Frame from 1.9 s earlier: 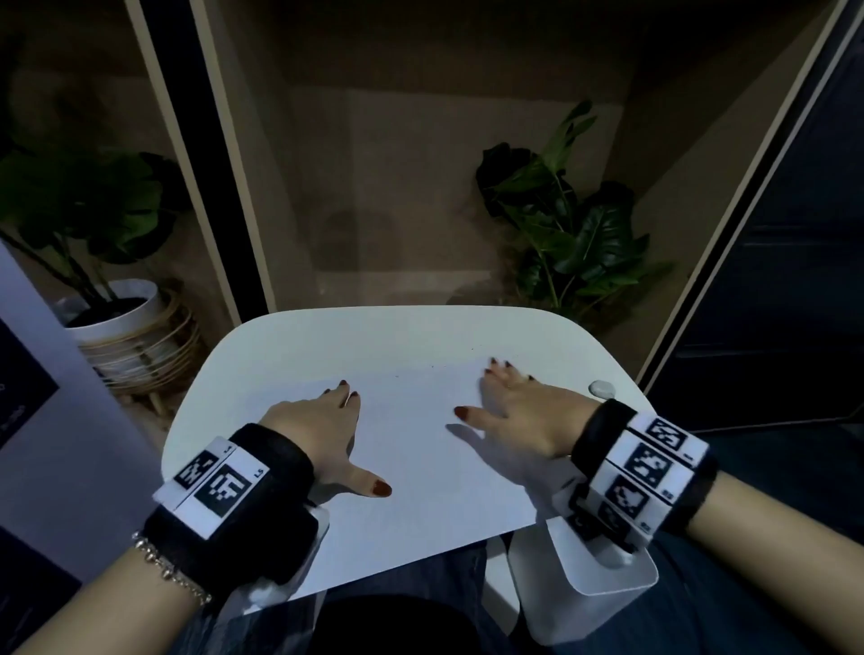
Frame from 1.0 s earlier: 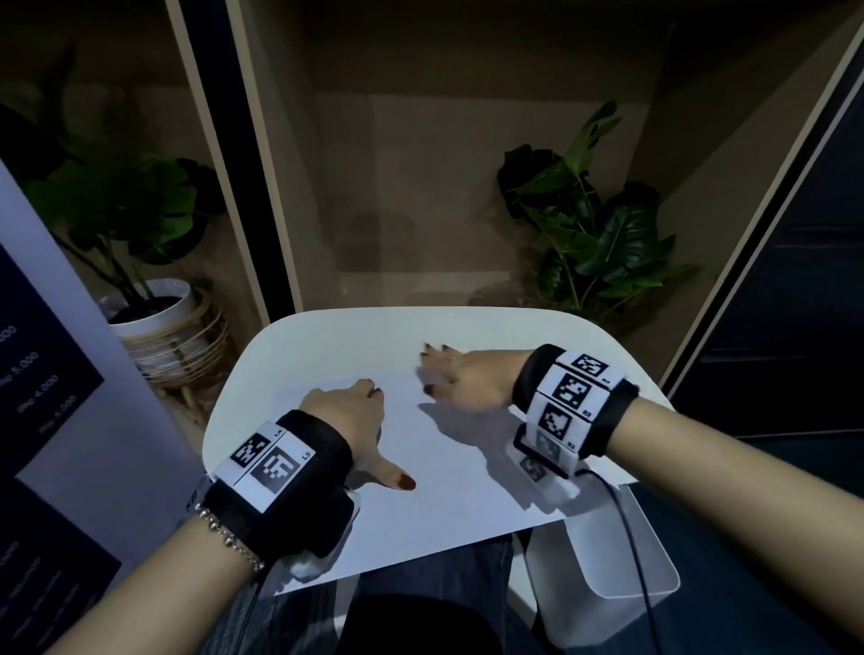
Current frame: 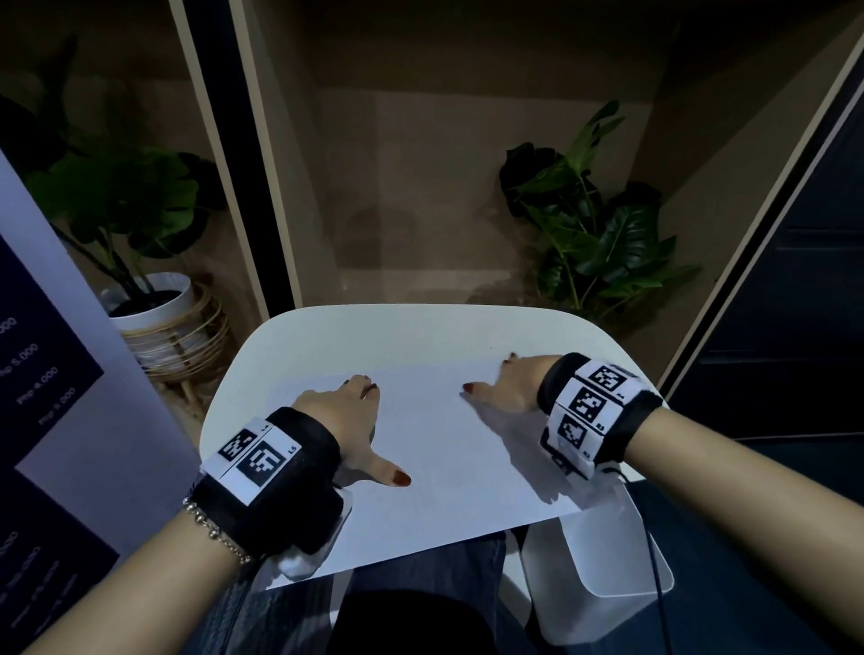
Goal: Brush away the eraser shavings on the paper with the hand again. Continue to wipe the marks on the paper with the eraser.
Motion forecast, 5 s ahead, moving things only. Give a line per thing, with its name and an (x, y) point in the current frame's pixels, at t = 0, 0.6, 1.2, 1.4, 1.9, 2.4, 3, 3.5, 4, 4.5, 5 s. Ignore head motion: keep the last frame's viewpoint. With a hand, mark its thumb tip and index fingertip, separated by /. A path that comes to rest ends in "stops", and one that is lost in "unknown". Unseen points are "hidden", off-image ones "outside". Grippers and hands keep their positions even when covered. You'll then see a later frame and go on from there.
white sheet of paper: (429, 456) (429, 456) (429, 456) (429, 456) (429, 456) (429, 456) (429, 456) (429, 456) (418, 450) (403, 452) (392, 449)
small white eraser: (619, 391) (619, 391) (619, 391) (619, 391) hidden hidden (620, 391) (591, 375) (577, 367) (558, 387) (531, 403)
left hand: (411, 471)/(378, 381) (411, 470)/(374, 385) (411, 471)/(373, 386) (411, 471)/(373, 391) (409, 471)/(373, 380) (408, 471)/(374, 380) (408, 473)/(377, 388) (475, 470)/(464, 400) (467, 486)/(476, 418) (495, 489)/(497, 418) (497, 473)/(511, 431)
right hand: (467, 388)/(502, 373) (479, 382)/(516, 370) (438, 437)/(437, 392) (479, 424)/(493, 372) (500, 399)/(531, 353) (502, 374)/(528, 339) (615, 415)/(632, 402) (581, 385)/(597, 380) (565, 367)/(567, 376) (557, 398)/(550, 386) (530, 410)/(524, 406)

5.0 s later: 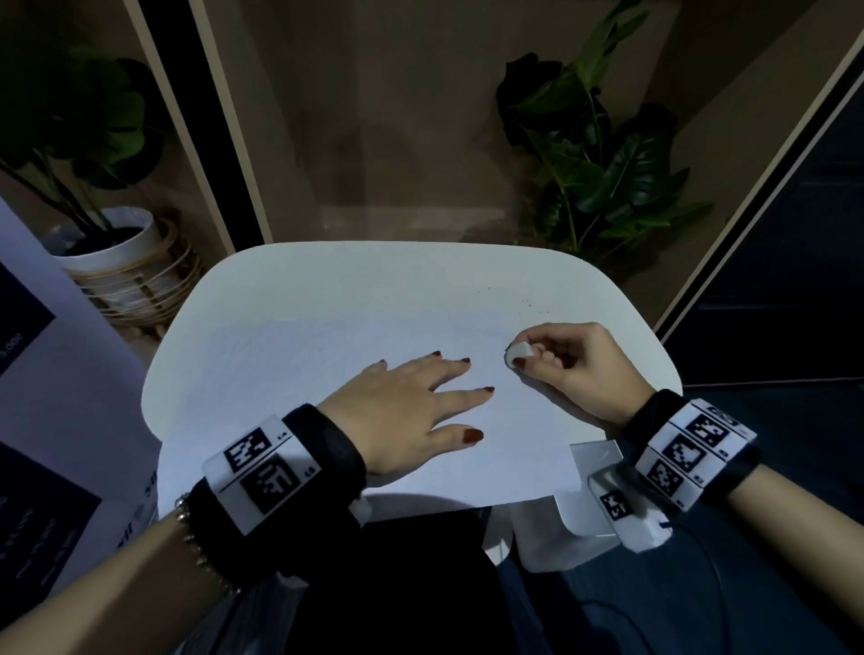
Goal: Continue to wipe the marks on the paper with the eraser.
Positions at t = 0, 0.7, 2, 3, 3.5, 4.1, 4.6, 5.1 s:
small white eraser: (518, 354) (519, 367) (530, 367) (535, 413) (534, 382) (532, 309) (443, 333) (445, 327)
left hand: (477, 430)/(495, 384) (494, 426)/(513, 383) (510, 442)/(500, 370) (498, 428)/(499, 370) (488, 419)/(483, 358) (418, 399)/(406, 336) (423, 405)/(428, 344) (423, 408)/(427, 347)
right hand: (518, 360)/(511, 356) (518, 373)/(513, 365) (528, 378)/(527, 373) (532, 427)/(523, 407) (532, 390)/(531, 381) (532, 317)/(532, 312) (445, 341)/(446, 339) (452, 335)/(444, 332)

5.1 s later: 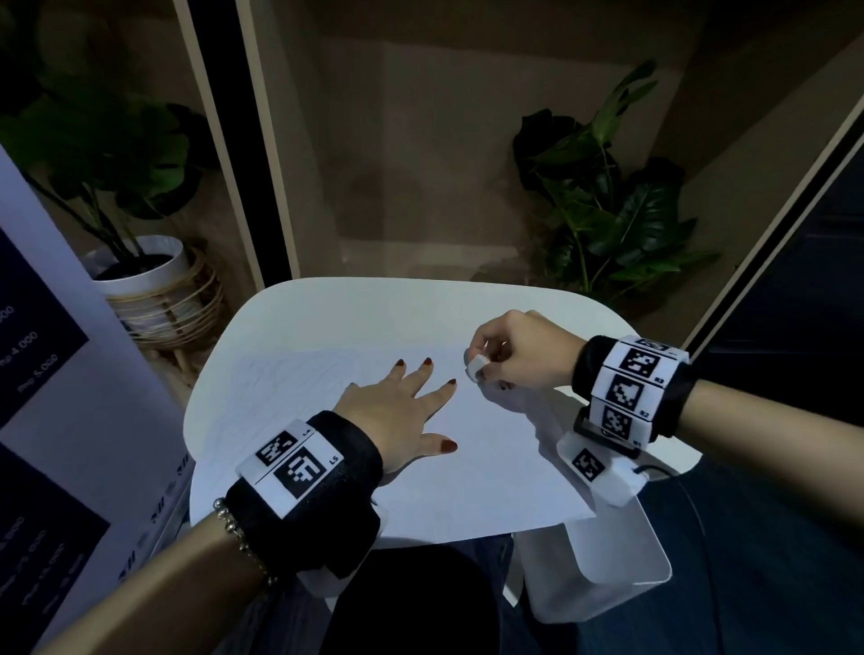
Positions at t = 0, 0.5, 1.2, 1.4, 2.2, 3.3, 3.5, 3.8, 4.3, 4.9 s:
white sheet of paper: (396, 434) (398, 436) (398, 438) (398, 438) (412, 428) (424, 416) stops
small white eraser: (477, 366) (486, 377) (406, 375) (402, 382) (445, 371) (408, 423) (429, 363) (411, 403) (410, 400) (403, 446)
left hand: (452, 444)/(454, 383) (425, 435)/(398, 357) (423, 432)/(378, 356) (423, 433)/(379, 355) (410, 413)/(370, 349) (383, 451)/(396, 365) stops
right hand: (479, 373)/(471, 369) (488, 379)/(484, 374) (406, 380)/(403, 372) (402, 385)/(398, 379) (442, 373)/(448, 368) (411, 432)/(408, 423) (433, 366)/(435, 362) (416, 412)/(414, 401) (409, 407)/(409, 398) (403, 454)/(403, 439)

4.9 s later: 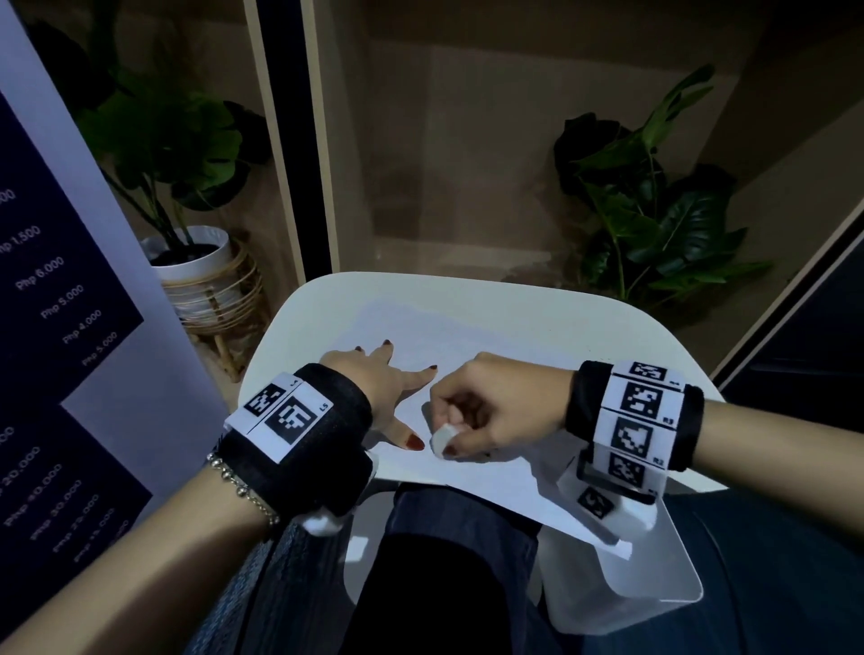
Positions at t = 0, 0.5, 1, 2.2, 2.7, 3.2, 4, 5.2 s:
small white eraser: (444, 439) (446, 426) (436, 435) (441, 450) (438, 437) (458, 368) (453, 365) (445, 393)
left hand: (421, 445)/(441, 363) (405, 444)/(438, 367) (405, 443)/(439, 365) (410, 444)/(434, 362) (409, 446)/(430, 360) stops
right hand: (443, 447)/(444, 432) (444, 436)/(446, 422) (436, 443)/(434, 429) (443, 459)/(442, 446) (442, 446)/(440, 432) (459, 372)/(461, 367) (454, 369)/(462, 366) (453, 402)/(459, 393)

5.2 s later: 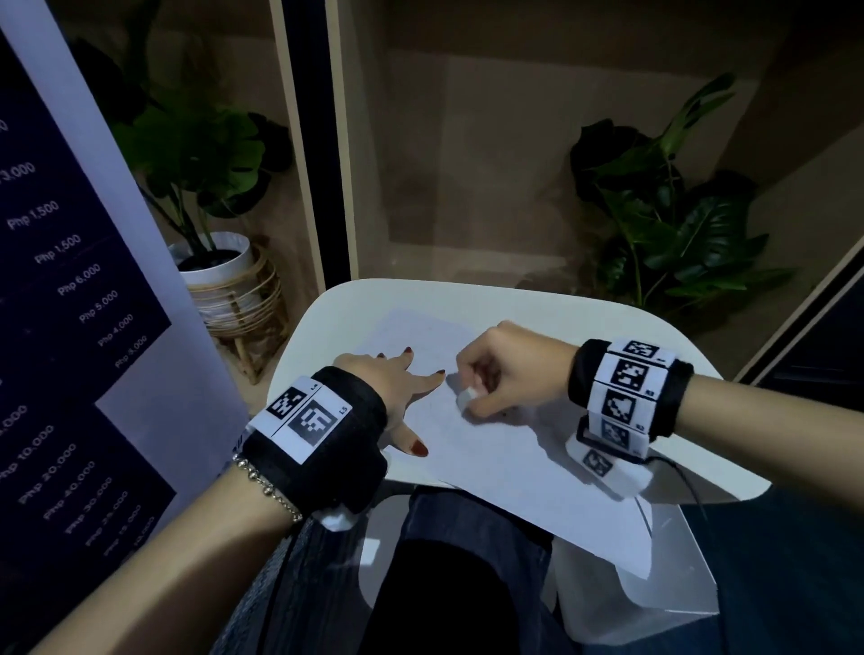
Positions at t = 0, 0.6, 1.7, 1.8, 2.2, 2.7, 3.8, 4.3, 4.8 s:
small white eraser: (466, 398) (460, 389) (459, 393) (460, 392) (467, 378) (490, 344) (485, 339) stops
right hand: (474, 407)/(480, 399) (463, 395)/(469, 387) (465, 400)/(468, 390) (462, 401)/(468, 391) (469, 383)/(475, 378) (494, 349)/(504, 342) (488, 346)/(498, 339) stops

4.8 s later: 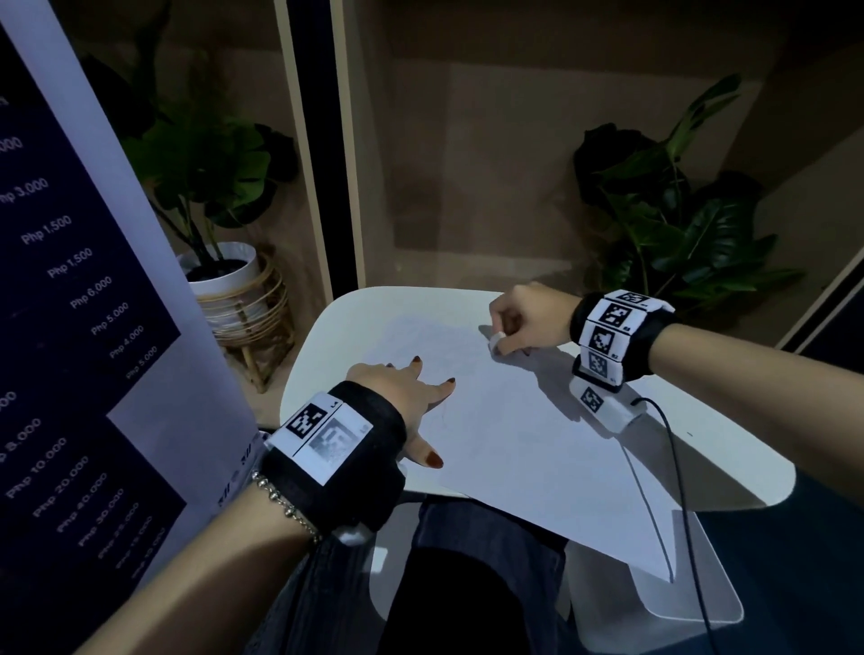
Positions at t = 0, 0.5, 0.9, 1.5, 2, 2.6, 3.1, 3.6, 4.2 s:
white sheet of paper: (494, 428) (494, 428) (494, 428) (494, 428) (494, 428) (477, 410) (484, 390) stops
small white eraser: (497, 343) (496, 370) (503, 348) (512, 327) (476, 343) (540, 436) (559, 398) (521, 415) (508, 418)
left hand: (439, 464)/(458, 375) (439, 460)/(457, 374) (440, 463)/(457, 375) (443, 461)/(458, 376) (444, 459)/(458, 374) (458, 456)/(437, 373) (452, 433)/(435, 384) (470, 460)/(471, 379) (476, 465)/(478, 382)
right hand: (497, 349)/(507, 341) (503, 378)/(510, 367) (504, 359)/(514, 347) (510, 330)/(521, 324) (476, 352)/(487, 342) (536, 442)/(546, 444) (557, 400)/(561, 403) (518, 423)/(521, 421) (504, 426)/(507, 426)

